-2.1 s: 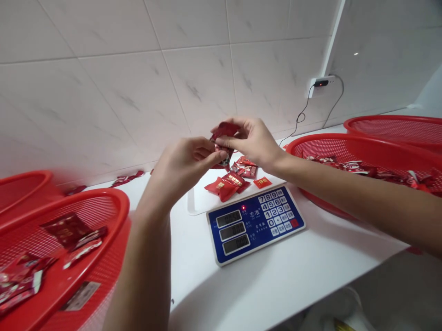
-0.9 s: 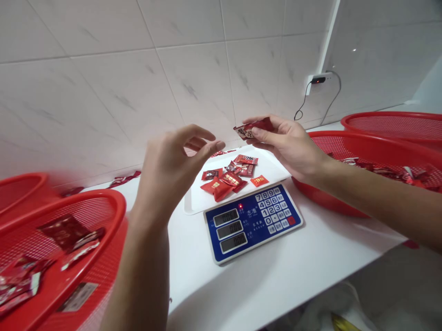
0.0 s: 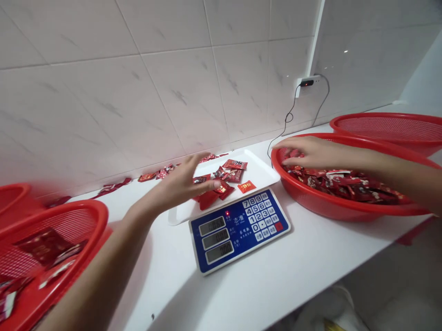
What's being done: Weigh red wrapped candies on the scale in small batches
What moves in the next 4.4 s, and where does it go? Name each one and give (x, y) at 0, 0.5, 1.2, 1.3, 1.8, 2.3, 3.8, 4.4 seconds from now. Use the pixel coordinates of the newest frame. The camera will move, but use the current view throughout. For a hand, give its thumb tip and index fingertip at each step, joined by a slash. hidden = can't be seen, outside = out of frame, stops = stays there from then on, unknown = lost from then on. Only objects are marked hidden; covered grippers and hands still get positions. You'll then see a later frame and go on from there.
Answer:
bunch of red candy packets: (222, 181) (228, 179) (231, 176) (232, 175) (232, 176) (231, 176) (227, 172) (232, 179)
left hand: (222, 181)/(213, 155) (238, 195)/(223, 161) (249, 188)/(231, 161) (249, 187)/(232, 162) (248, 186)/(233, 167) (247, 187)/(233, 168) (225, 181)/(224, 168) (241, 187)/(233, 181)
right hand: (282, 163)/(271, 154) (239, 189)/(221, 173) (237, 186)/(228, 177) (237, 186)/(228, 177) (240, 185)/(224, 176) (240, 184)/(225, 175) (238, 168)/(240, 169) (232, 177)/(236, 178)

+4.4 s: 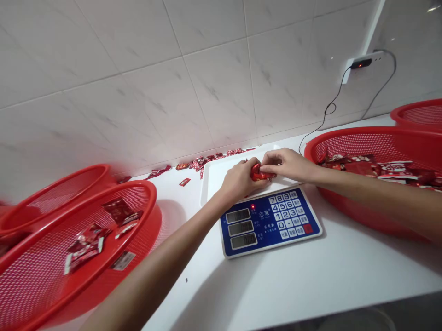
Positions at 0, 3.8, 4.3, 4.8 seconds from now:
left hand: (267, 181)/(259, 175) (227, 160)/(224, 154) unknown
right hand: (259, 170)/(263, 172) (242, 163)/(238, 157) (327, 126)/(326, 126) (323, 150)/(322, 149)

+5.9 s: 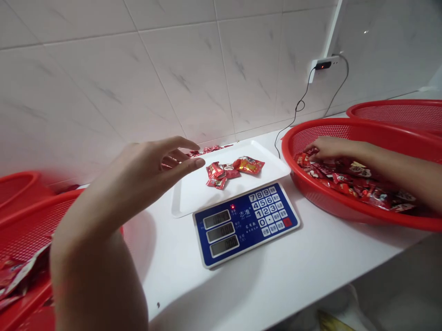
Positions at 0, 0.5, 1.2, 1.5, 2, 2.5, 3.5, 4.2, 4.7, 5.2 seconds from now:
red and gold foil candy: hidden hidden hidden hidden hidden hidden (233, 145) (200, 168) stops
red and gold foil candy: hidden hidden hidden hidden hidden hidden (252, 139) (248, 149) (248, 140) (247, 141)
right hand: (311, 156)/(304, 156) (317, 157)/(314, 153) (336, 152)/(318, 142) (335, 164)/(317, 149) (325, 167)/(311, 166) (342, 163)/(330, 147) (253, 141)/(246, 120) (247, 159)/(243, 140) (247, 150)/(246, 134) (247, 150)/(244, 134)

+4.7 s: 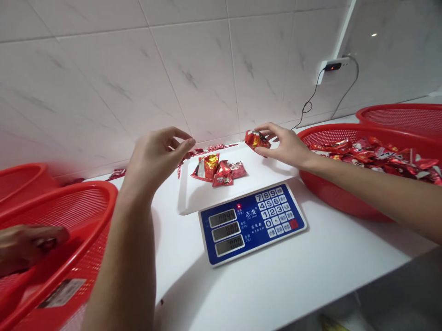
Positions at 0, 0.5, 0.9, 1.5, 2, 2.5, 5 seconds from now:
red and gold foil candy: (256, 140) (256, 141) (248, 162) (248, 162) (248, 162) (248, 162) hidden
left hand: (194, 143)/(194, 145) (195, 144)/(195, 148) (201, 146)/(200, 149) (214, 149)/(212, 153) (213, 148)/(211, 153) (222, 160)/(207, 133) unknown
right hand: (255, 150)/(253, 134) (254, 150)/(252, 134) (251, 154)/(247, 132) (321, 174)/(306, 161) (324, 174)/(304, 164) (315, 153)/(310, 147) (242, 171)/(235, 165)

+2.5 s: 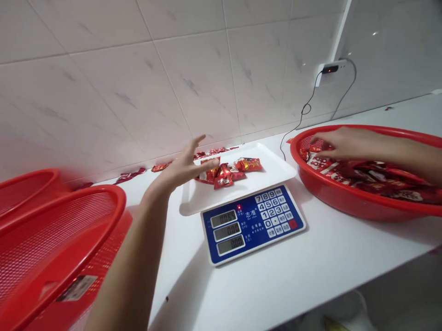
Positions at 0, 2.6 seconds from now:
right hand: (311, 156)/(307, 150) (241, 175)/(235, 169)

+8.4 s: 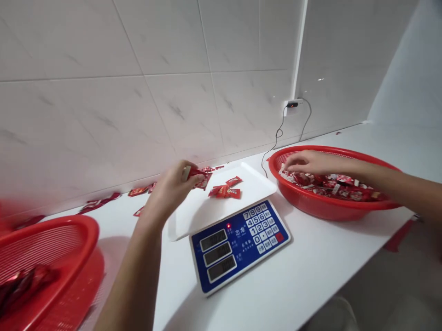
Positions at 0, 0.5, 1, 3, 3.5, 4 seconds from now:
red candy packet with white lettering: (198, 177) (199, 191) stops
left hand: (205, 174)/(200, 172) (192, 164)/(186, 158) (205, 162)/(194, 152) unknown

